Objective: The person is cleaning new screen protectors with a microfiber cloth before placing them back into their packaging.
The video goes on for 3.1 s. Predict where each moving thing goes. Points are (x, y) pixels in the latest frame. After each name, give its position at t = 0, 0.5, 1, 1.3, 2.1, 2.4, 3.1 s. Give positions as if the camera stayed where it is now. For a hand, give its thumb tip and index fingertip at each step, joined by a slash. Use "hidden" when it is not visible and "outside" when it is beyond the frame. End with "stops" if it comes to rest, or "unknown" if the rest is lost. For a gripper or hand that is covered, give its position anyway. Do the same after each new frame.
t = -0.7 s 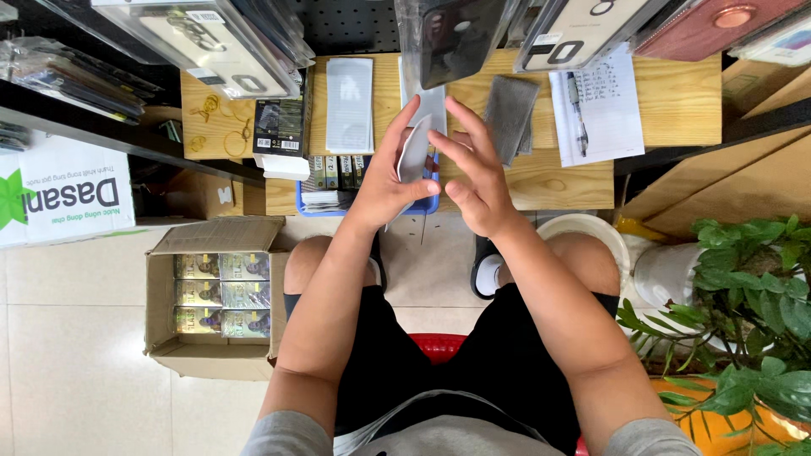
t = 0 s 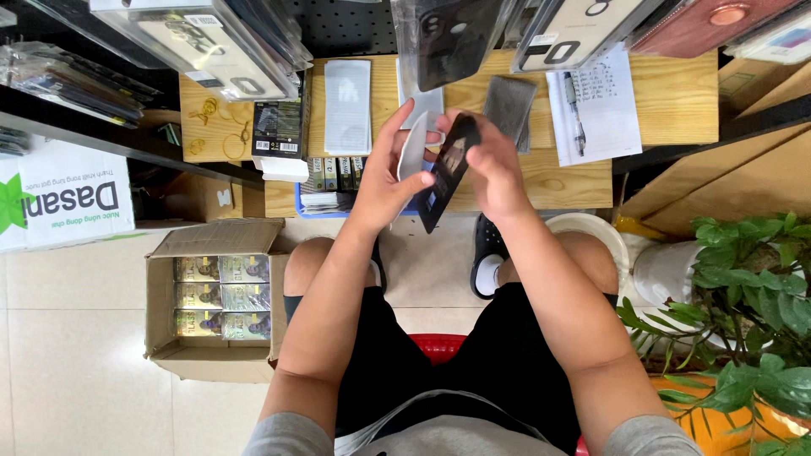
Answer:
black printed screen protector: (449, 172) (478, 165) stops
left hand: (440, 179)/(410, 102) (442, 167)/(429, 118) (441, 167)/(435, 133) stops
right hand: (472, 148)/(454, 112) (523, 121)/(462, 100) (523, 124)/(462, 103) (521, 129)/(460, 104) (515, 132)/(467, 114) (513, 130)/(466, 114) (518, 108)/(471, 129)

